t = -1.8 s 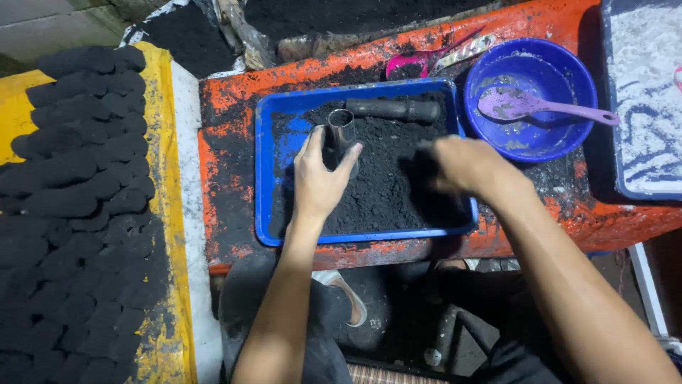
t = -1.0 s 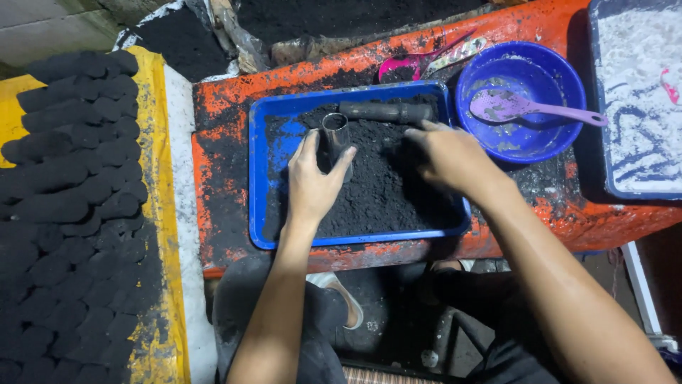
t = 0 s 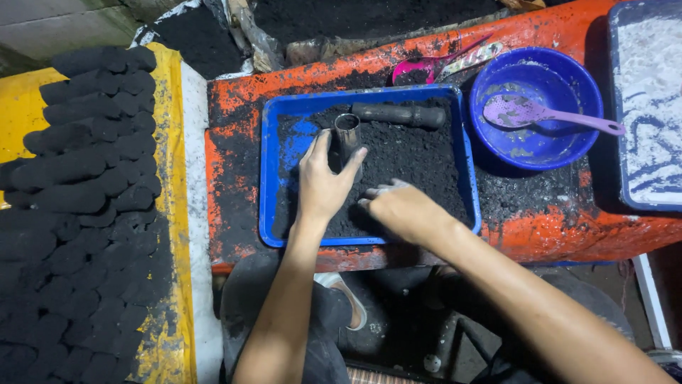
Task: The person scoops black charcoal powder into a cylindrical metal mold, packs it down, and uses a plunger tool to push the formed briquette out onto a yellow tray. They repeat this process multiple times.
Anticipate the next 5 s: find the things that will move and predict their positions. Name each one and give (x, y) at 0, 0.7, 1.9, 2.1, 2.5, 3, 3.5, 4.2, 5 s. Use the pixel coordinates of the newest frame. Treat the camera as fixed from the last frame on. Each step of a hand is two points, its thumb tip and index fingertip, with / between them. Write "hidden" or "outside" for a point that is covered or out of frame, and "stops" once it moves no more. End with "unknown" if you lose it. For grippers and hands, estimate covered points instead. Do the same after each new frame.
cylindrical metal mold: (348, 137) (350, 138) (346, 138) (350, 140) (345, 137) (339, 137) (386, 164) (375, 153) (367, 149)
left hand: (364, 149)/(335, 132) (366, 150)/(336, 130) (360, 151)/(330, 131) (363, 150)/(335, 131) (360, 148)/(329, 131) (354, 147)/(329, 133) (398, 177)/(381, 148) (386, 167)/(368, 141) (380, 168)/(355, 142)
right hand: (383, 214)/(377, 212) (392, 207)/(391, 199) (399, 154)/(393, 124) (414, 151)/(413, 141) (395, 189)/(387, 142) (373, 201)/(369, 168) (413, 84)/(413, 99) (400, 95)/(396, 95) (418, 123)/(412, 114)

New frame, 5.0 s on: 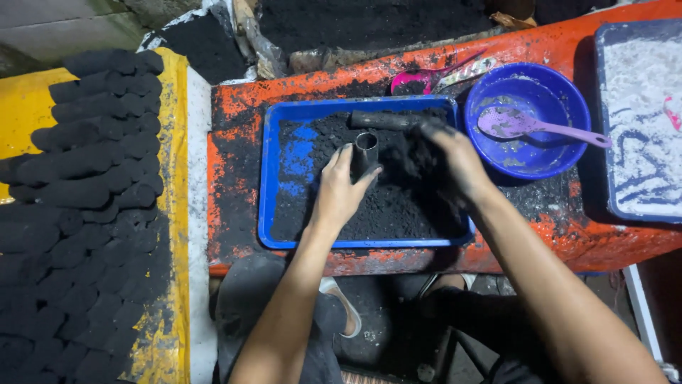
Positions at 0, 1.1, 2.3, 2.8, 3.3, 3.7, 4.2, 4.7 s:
right hand: (416, 129)/(410, 121) (385, 226)/(383, 184) (391, 111)/(386, 108) (398, 225)/(389, 196) (406, 117)/(403, 110) (392, 102)/(390, 97) (399, 231)/(408, 197) (383, 155)/(385, 155)

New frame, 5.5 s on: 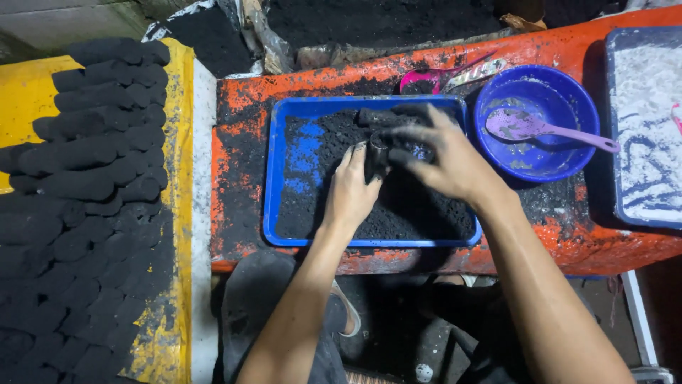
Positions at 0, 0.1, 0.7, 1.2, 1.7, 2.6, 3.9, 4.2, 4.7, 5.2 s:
cylindrical metal mold: (378, 156) (374, 158) (376, 156) (371, 151) (371, 151) (380, 153) (366, 150) (389, 163) (368, 154) (362, 148)
left hand: (380, 174)/(366, 144) (380, 177)/(366, 146) (382, 172)/(367, 146) (381, 166)/(358, 140) (383, 164)/(357, 138) (380, 174)/(364, 142) (377, 165)/(352, 141) (391, 177)/(377, 147) (378, 166)/(356, 142) (375, 161)/(346, 140)
right hand: (394, 160)/(382, 134) (384, 172)/(379, 147) (394, 154)/(387, 139) (408, 173)/(408, 136) (410, 191)/(406, 183) (381, 112)/(382, 95) (417, 152)/(418, 132) (426, 83)/(405, 106) (407, 174)/(406, 142) (391, 235)/(384, 205)

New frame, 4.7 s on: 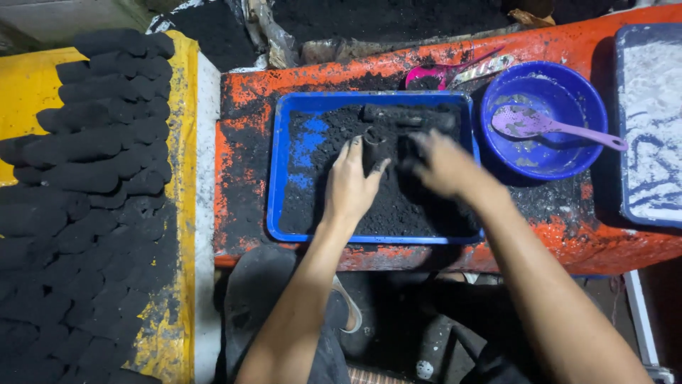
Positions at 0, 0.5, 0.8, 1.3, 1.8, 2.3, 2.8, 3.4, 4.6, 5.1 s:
cylindrical metal mold: (374, 148) (367, 143) (379, 149) (393, 158) (380, 163) (379, 163) (386, 159) (388, 160) (402, 193) (394, 174)
black plunger rod: (409, 117) (409, 117) (409, 117) (409, 117) (409, 117) (409, 117) (409, 117) (409, 117) (420, 183) (376, 156)
left hand: (384, 161)/(361, 136) (381, 156)/(352, 134) (392, 164)/(370, 137) (396, 175)/(383, 144) (387, 175)/(375, 145) (382, 180)/(380, 152) (387, 177)/(378, 150) (392, 171)/(381, 147) (401, 210)/(402, 180) (403, 175)/(395, 182)
right hand: (412, 169)/(412, 137) (395, 231)/(388, 201) (419, 155)/(417, 151) (432, 93)/(421, 93) (394, 169)/(392, 153) (398, 174)/(395, 155) (404, 172)/(393, 152) (422, 125)/(415, 114) (422, 189)/(461, 173) (390, 167)/(425, 158)

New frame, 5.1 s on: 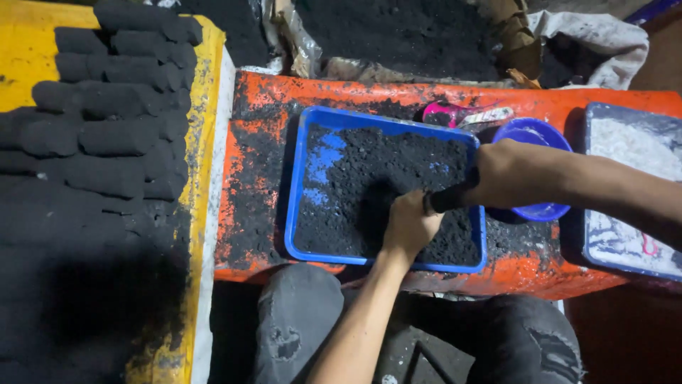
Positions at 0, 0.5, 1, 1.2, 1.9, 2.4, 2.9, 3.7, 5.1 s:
cylindrical metal mold: (426, 204) (429, 205) (422, 205) (419, 205) (435, 212) (472, 222) (453, 253) (419, 233) (480, 275)
black plunger rod: (454, 196) (448, 199) (437, 201) (432, 199) (452, 197) (507, 263) (476, 315) (459, 305) (445, 292)
left hand: (434, 206)/(427, 212) (435, 209)/(429, 207) (427, 211)/(423, 209) (429, 209)/(422, 205) (447, 228)/(441, 195) (443, 205)/(418, 185) (434, 215)/(421, 201) (414, 198)/(430, 196) (510, 285)/(496, 286)
right hand: (455, 206)/(484, 201) (469, 199)/(470, 185) (451, 198)/(465, 196) (451, 190)/(456, 188) (480, 175)/(489, 175) (525, 288)/(525, 268) (481, 340)/(474, 323) (467, 336)/(468, 305) (430, 310)/(452, 280)

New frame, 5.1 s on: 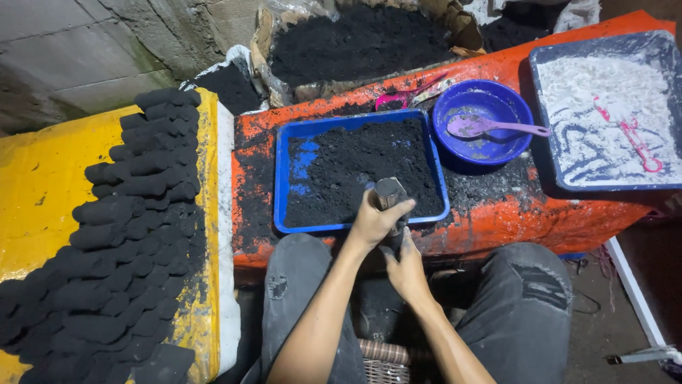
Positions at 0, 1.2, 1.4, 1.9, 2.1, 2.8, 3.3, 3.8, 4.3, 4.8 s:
cylindrical metal mold: (390, 199) (356, 189) (357, 187) (353, 185) (354, 185) (359, 186) (364, 188) (362, 188) (358, 184) (374, 195)
black plunger rod: (396, 233) (383, 230) (382, 231) (376, 228) (377, 228) (377, 224) (379, 222) (378, 221) (375, 217) (389, 226)
cylindrical charcoal briquette: hidden hidden hidden hidden hidden (344, 153) (348, 150) (345, 152) (338, 151) (358, 171)
left hand: (416, 202)/(405, 205) (356, 163)/(360, 175) (369, 170)/(364, 181) (364, 171)/(359, 180) (367, 171)/(363, 180) (372, 172)/(368, 182) (380, 174)/(376, 184) (376, 174)/(374, 183) (370, 167)/(364, 177) (388, 177)/(386, 189)
right hand: (380, 246)/(400, 221) (382, 250)/(388, 238) (382, 246)/(384, 247) (377, 243)/(379, 247) (376, 243)/(376, 243) (371, 230)/(376, 221) (369, 221)/(379, 217) (366, 223)/(381, 210) (389, 211)/(395, 205) (399, 205)/(401, 192)

